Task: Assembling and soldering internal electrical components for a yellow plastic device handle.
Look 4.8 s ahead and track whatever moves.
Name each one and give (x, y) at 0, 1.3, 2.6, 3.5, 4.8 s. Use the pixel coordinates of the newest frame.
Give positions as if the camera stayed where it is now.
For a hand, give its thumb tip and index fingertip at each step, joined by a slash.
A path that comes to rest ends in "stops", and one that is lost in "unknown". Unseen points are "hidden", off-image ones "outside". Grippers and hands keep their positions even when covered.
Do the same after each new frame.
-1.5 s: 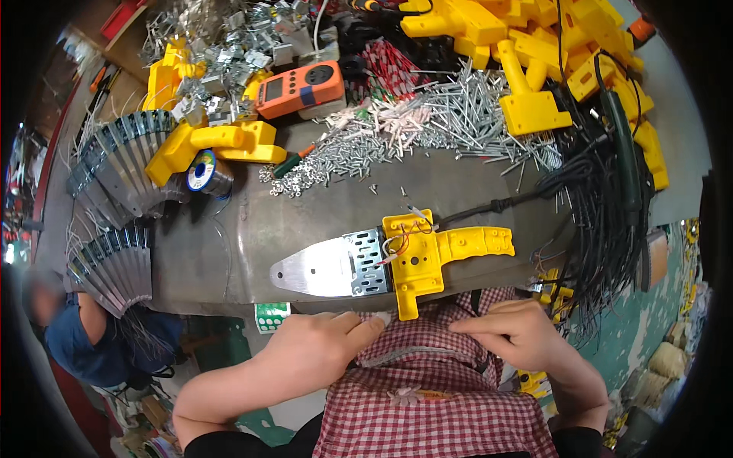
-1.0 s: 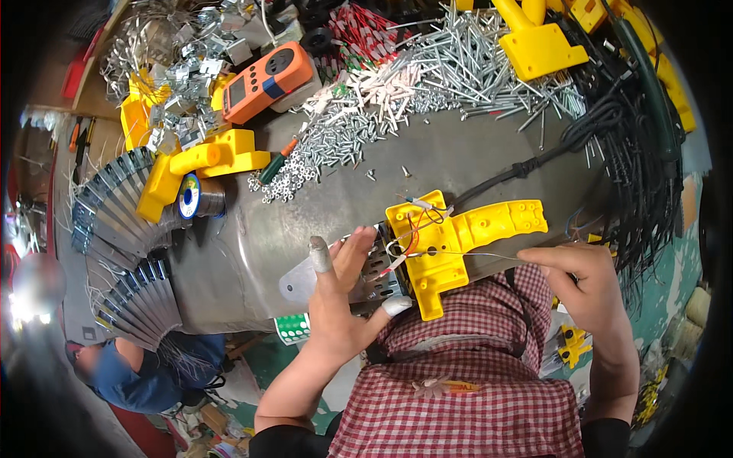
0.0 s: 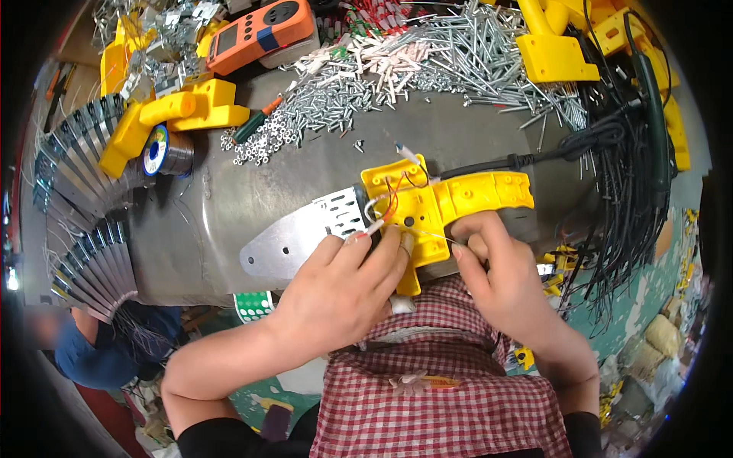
metal and white ceramic thermostat switch: hidden (456, 293) (403, 228) (402, 236) (406, 228)
strand of solder wire: (189, 229) (189, 229) (189, 229) (189, 229) (185, 255)
yellow handle assembly with metal plate and wires: (408, 218) (397, 213) (392, 212) (386, 214) (385, 207)
left hand: (372, 302)/(404, 249) (356, 301)/(394, 271) (365, 290)/(393, 264) (367, 289)/(381, 275) (183, 282)/(170, 252)
right hand: (458, 262)/(457, 239) (463, 303)/(461, 265) (423, 245)/(414, 204) (436, 251)/(408, 228) (329, 363)/(302, 333)

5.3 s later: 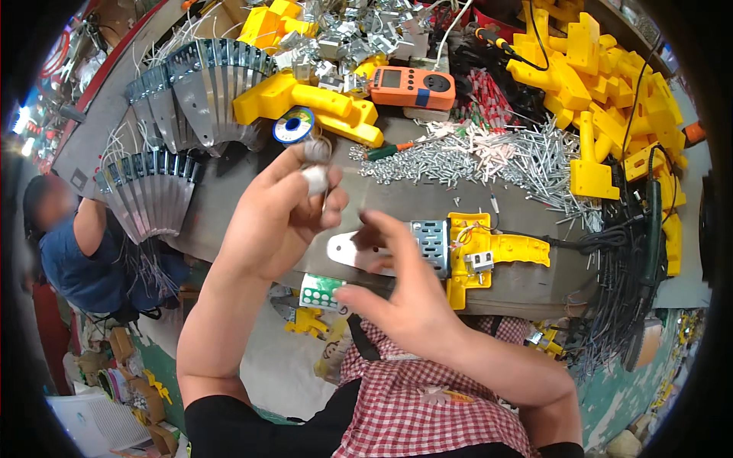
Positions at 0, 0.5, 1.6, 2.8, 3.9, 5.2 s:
black and yellow soldering iron: (493, 39) (493, 39) (574, 92) (556, 119) (526, 128) (496, 137)
strand of solder wire: (321, 183) (482, 234) (456, 197) (460, 199) (455, 232) (428, 248)
left hand: (313, 171)/(324, 148) (443, 279)/(472, 245) (441, 188)/(438, 172) (444, 192)/(441, 180) (446, 228)/(441, 205) (409, 244)/(409, 226)
right hand: (343, 276)/(364, 232) (479, 264)/(477, 254) (600, 88)/(593, 82) (577, 100)/(572, 116) (539, 101)/(538, 120) (513, 104)/(511, 123)

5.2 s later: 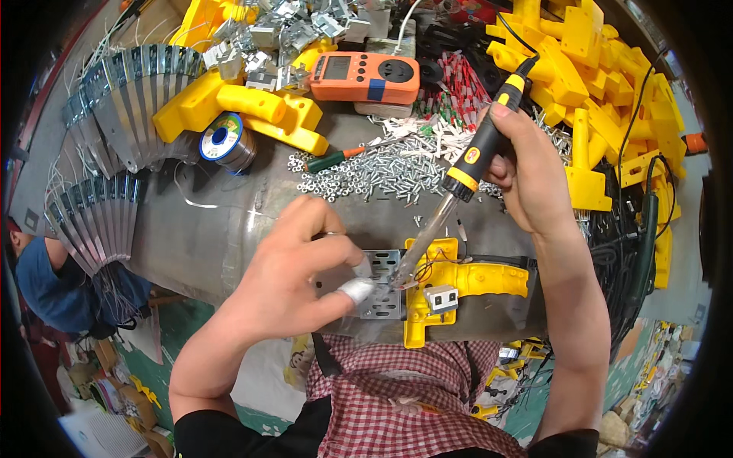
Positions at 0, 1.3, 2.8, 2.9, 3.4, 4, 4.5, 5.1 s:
black and yellow soldering iron: (470, 166) (525, 211) (515, 213) (515, 214) (520, 218) (522, 219) (527, 227) (532, 231)
strand of solder wire: (379, 283) (414, 309) hidden hidden hidden hidden hidden hidden
left hand: (354, 285)/(352, 265) (397, 318)/(394, 305) (403, 286)/(408, 269) (398, 287)/(407, 271) (420, 293)/(422, 276) (420, 294)/(424, 278) stops
right hand: (495, 105)/(491, 128) (557, 173)/(547, 188) (542, 177)/(535, 189) (543, 176)/(534, 187) (552, 177)/(541, 192) (554, 176)/(540, 187) (562, 183)/(548, 195) (568, 193)/(554, 201)

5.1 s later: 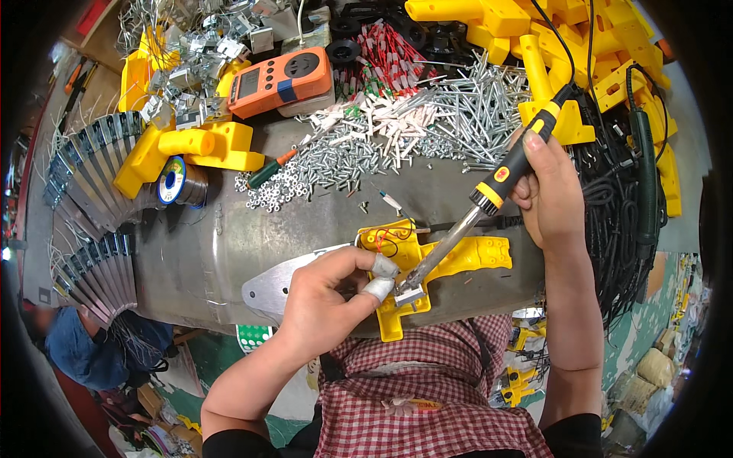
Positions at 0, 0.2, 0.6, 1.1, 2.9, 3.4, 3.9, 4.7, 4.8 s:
black and yellow soldering iron: (496, 187) (512, 178) (515, 178) (512, 183) (508, 183) (507, 184) (506, 185) (500, 180) (499, 181)
left hand: (386, 288)/(384, 271) (386, 286)/(385, 269) (382, 288)/(380, 272) (381, 287)/(379, 271) (380, 286)/(379, 271) (375, 286)/(380, 271) (329, 308)/(332, 288) (340, 310)/(349, 294) (345, 303)/(351, 285)
right hand: (528, 131)/(514, 145) (543, 128)/(529, 142) (546, 132)/(535, 146) (539, 137)/(530, 152) (538, 140)/(525, 152) (535, 139)/(526, 154) (536, 139)/(527, 154) (528, 135)/(520, 155) (528, 135)/(520, 155)

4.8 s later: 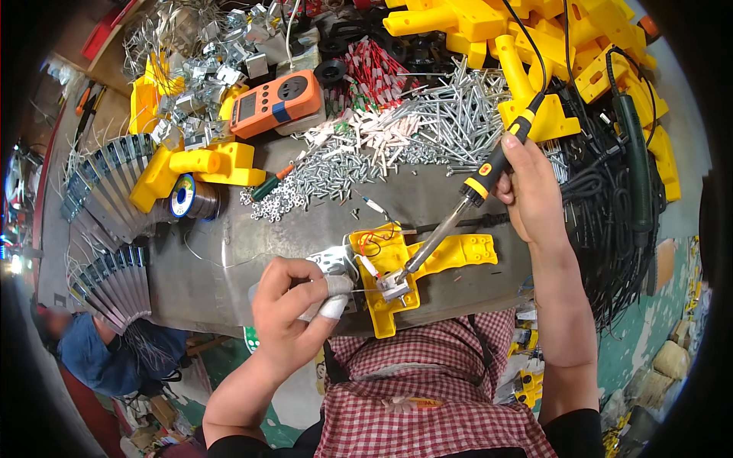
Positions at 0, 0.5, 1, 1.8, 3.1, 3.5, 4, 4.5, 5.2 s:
black and yellow soldering iron: (481, 181) (481, 182) (482, 183) (479, 184) (495, 184) (489, 183) (489, 185) (488, 29) (348, 8)
strand of solder wire: (360, 291) (369, 282) (273, 258) (236, 303) stops
left hand: (339, 302)/(342, 283) (343, 294)/(352, 279) (305, 271)/(302, 258) (372, 258)/(382, 244) (385, 278)/(390, 258) (387, 276)/(391, 253) (387, 273)/(390, 251) (389, 277)/(391, 253) (400, 277)/(403, 250)
right hand: (505, 134)/(500, 154) (505, 135)/(499, 154) (504, 135)/(499, 159) (503, 139)/(494, 156) (519, 138)/(510, 156) (512, 140)/(505, 158) (516, 143)/(509, 160) (530, 21)/(512, 30) (397, 160)/(403, 154)

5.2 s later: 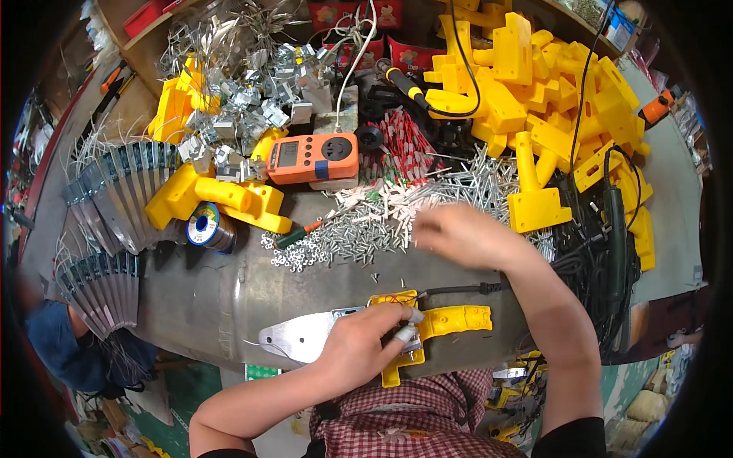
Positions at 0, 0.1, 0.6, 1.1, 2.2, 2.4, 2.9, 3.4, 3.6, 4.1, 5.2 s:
left hand: (411, 336)/(418, 314) (411, 336)/(418, 315) (402, 337)/(408, 317) (403, 337)/(407, 317) (403, 335)/(405, 316) (406, 335)/(405, 316) (411, 334)/(414, 314) (412, 337)/(418, 317) (411, 337)/(417, 317) (401, 334)/(403, 309) (381, 310)/(379, 298)
right hand: (422, 235)/(425, 228) (426, 282)/(424, 277) (425, 299)/(415, 293) (431, 292)/(419, 285) (421, 289)/(402, 267) (398, 289)/(394, 274) (391, 288)/(387, 278) (395, 292)/(393, 284) (394, 297)/(392, 288) (394, 293)/(394, 285) (403, 301)/(404, 291)

